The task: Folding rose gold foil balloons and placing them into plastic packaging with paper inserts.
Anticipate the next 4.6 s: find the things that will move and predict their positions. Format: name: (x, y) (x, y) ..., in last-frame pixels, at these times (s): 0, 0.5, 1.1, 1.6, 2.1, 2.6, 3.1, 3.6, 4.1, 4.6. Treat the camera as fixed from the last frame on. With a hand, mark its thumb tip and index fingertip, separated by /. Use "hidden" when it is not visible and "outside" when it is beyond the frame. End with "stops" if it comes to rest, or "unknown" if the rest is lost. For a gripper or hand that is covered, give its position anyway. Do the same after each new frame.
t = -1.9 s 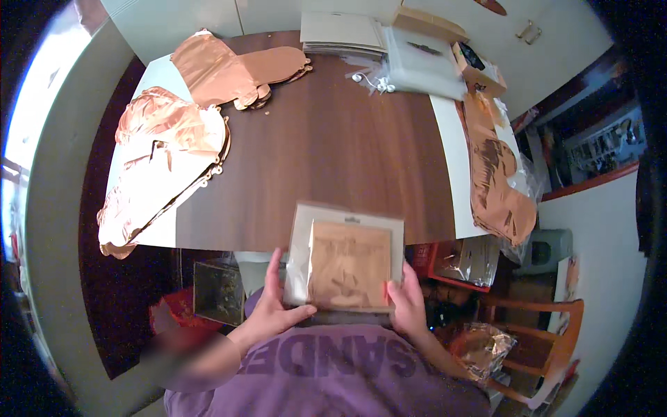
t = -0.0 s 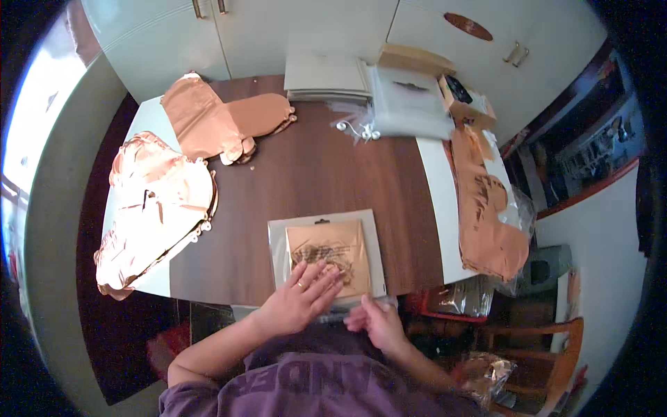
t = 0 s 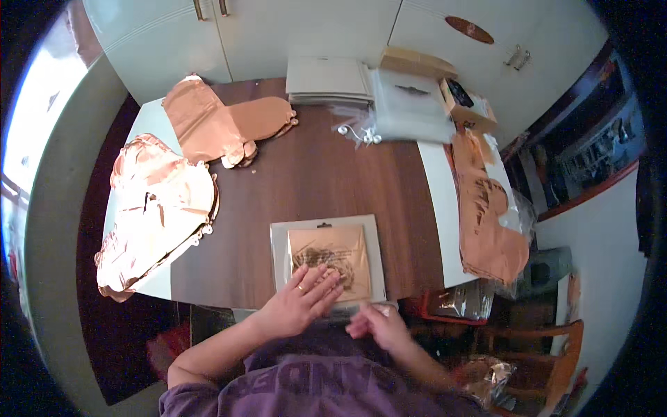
clear plastic package with folded balloons and card insert: (327, 264) (323, 257) (323, 257) (317, 256) (319, 253) stops
left hand: (320, 310)/(339, 285) (315, 307)/(334, 284) (318, 307)/(331, 285) (316, 303)/(321, 290) (322, 295)/(323, 287) (320, 298)/(321, 290) (327, 300)/(338, 284) (325, 299)/(339, 285) (328, 307)/(352, 297) (328, 306)/(352, 295)
right hand: (361, 303)/(354, 320) (358, 126)/(357, 127) (355, 119)/(353, 116) (379, 275)/(381, 270) (364, 285)/(372, 281) (370, 285)/(372, 271) (373, 297)/(379, 293) (371, 300)/(375, 289) (376, 310)/(379, 306) (365, 323)/(369, 320)

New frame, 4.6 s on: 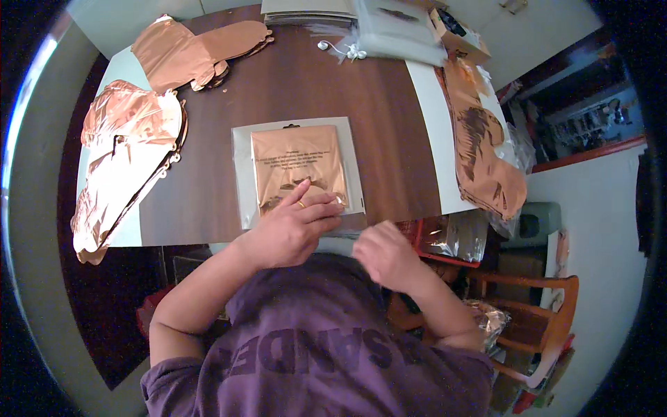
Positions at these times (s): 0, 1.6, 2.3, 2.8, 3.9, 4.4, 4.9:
clear plastic package with folded balloons and card insert: (298, 172) (294, 175) (298, 174) (299, 178) (340, 181) (350, 164) (445, 260)
left hand: (312, 237)/(339, 223) (168, 275)/(176, 278) (259, 255)/(257, 233) (251, 228)/(240, 230) (295, 235)/(323, 220) (313, 188)/(278, 119) (323, 290)/(332, 257)
right hand: (355, 256)/(359, 253) (360, 247)/(367, 240) (356, 234)/(351, 211) (351, 212)/(359, 209) (439, 159)/(425, 139) (436, 209)/(430, 192) (455, 275)/(459, 278)

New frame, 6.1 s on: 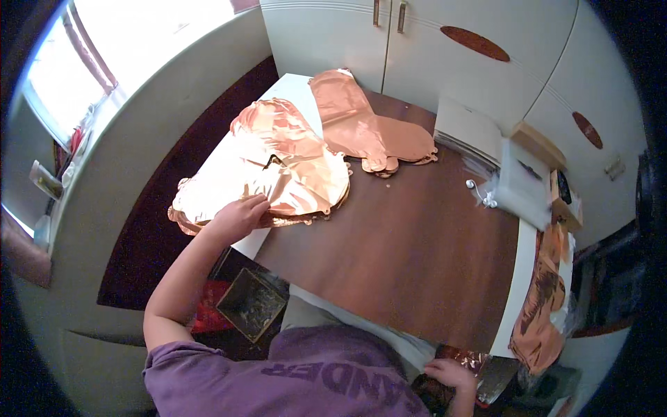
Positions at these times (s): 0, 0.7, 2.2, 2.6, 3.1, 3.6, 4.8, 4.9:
rose gold letter A foil balloon: (266, 177) (299, 185) (410, 261) (389, 255) stops
rose gold letter E foil balloon: (542, 302) (542, 302) (537, 312) (540, 305) (543, 305) hidden (428, 256) (428, 256)
left hand: (272, 213)/(274, 202) (269, 175)/(262, 167) (421, 271)/(434, 238) (504, 283)/(516, 268) (532, 294)/(540, 265) (526, 295)/(543, 254) (369, 261)/(384, 232) (368, 261)/(383, 231)
right hand: (435, 375)/(438, 370) (351, 172)/(341, 169) (541, 263)/(546, 269) (542, 261)/(545, 267) (574, 282)/(573, 283) unknown

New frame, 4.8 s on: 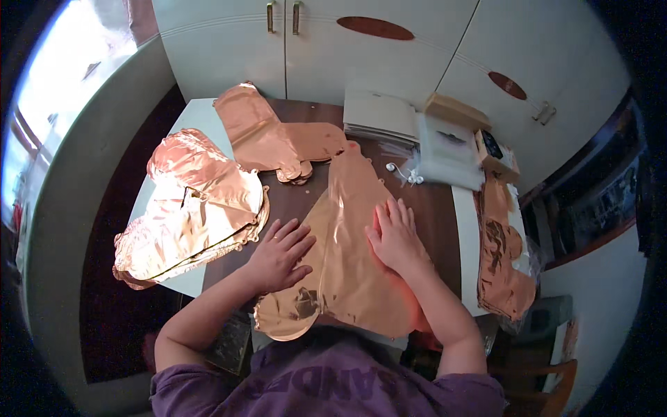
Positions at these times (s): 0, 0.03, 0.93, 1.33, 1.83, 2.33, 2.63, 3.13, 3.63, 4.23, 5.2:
rose gold letter L foil balloon: (271, 139) (271, 139) (275, 136) (272, 134) (275, 135) (271, 124) (203, 67) (286, 110) (377, 202) (371, 275) (360, 284)
left hand: (308, 270)/(313, 238) (308, 270)/(312, 238) (292, 169)/(287, 167) (289, 151)/(287, 152) (287, 164)/(286, 152) (273, 125)/(274, 125) (175, 58)/(175, 60) (267, 107)/(269, 100) (330, 289)/(337, 252) (328, 293)/(337, 255) (338, 296)/(345, 261)
right hand: (370, 226)/(384, 201) (369, 229)/(382, 203) (313, 175)/(309, 169) (304, 177)/(306, 174) (303, 156)/(304, 157) (299, 166)/(318, 142) (291, 166)/(312, 140) (311, 117)/(326, 64) (428, 209)/(427, 191) (390, 330)/(385, 322) (401, 342)/(391, 345)

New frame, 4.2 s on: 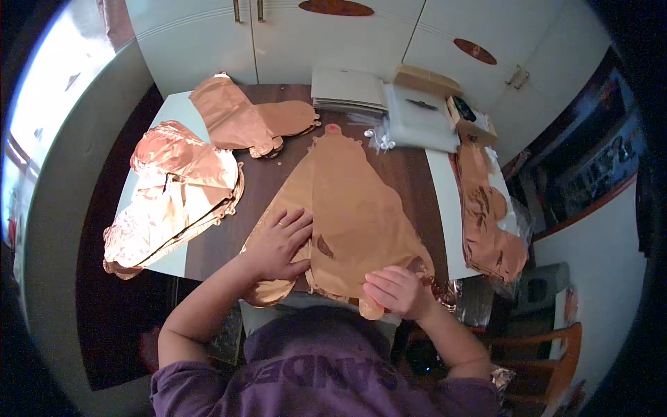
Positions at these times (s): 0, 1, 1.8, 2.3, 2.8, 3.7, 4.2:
rose gold letter E foil balloon: (349, 219) (349, 219) (343, 235) (345, 236) (345, 236) (342, 231) (341, 232)
rose gold letter L foil balloon: (349, 240) (339, 250) (343, 253) stops
left hand: (308, 262)/(314, 222) (318, 264)/(322, 228) (344, 264)/(358, 246) (344, 265)/(359, 243) (350, 264)/(363, 244) (345, 261)/(370, 238) (345, 257)/(369, 236)
right hand: (374, 296)/(368, 287) (390, 311)/(381, 315) (399, 289)/(392, 292) (399, 290)/(393, 292) (401, 282)/(405, 277) (392, 264)/(395, 249) (374, 274)/(379, 244)

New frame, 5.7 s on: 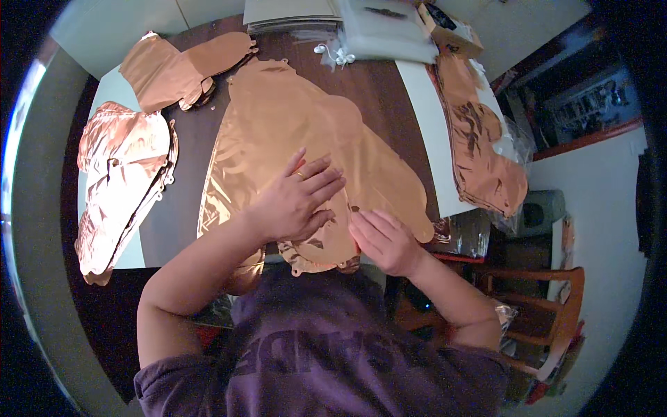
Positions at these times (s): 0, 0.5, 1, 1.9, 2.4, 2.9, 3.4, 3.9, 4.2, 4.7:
rose gold letter E foil balloon: (307, 169) (306, 166) (310, 159) (309, 160) (305, 159) (300, 157) (295, 160) stops
rose gold letter L foil balloon: (310, 195) (305, 191) (289, 179) stops
left hand: (329, 214)/(341, 181) (326, 213)/(342, 180) (296, 195)/(292, 158) (296, 195)/(287, 158) (298, 195)/(289, 155) (249, 185)/(243, 149) (241, 190)/(235, 151) (269, 182)/(267, 144) (269, 182)/(267, 144) (308, 152)/(320, 135)
right hand: (362, 245)/(352, 227) (367, 253)/(355, 234) (357, 124)/(369, 112) (345, 123)/(356, 121) (331, 132)/(321, 107) (325, 146)/(314, 112) (325, 149)/(318, 112) (327, 140)/(323, 105) stops

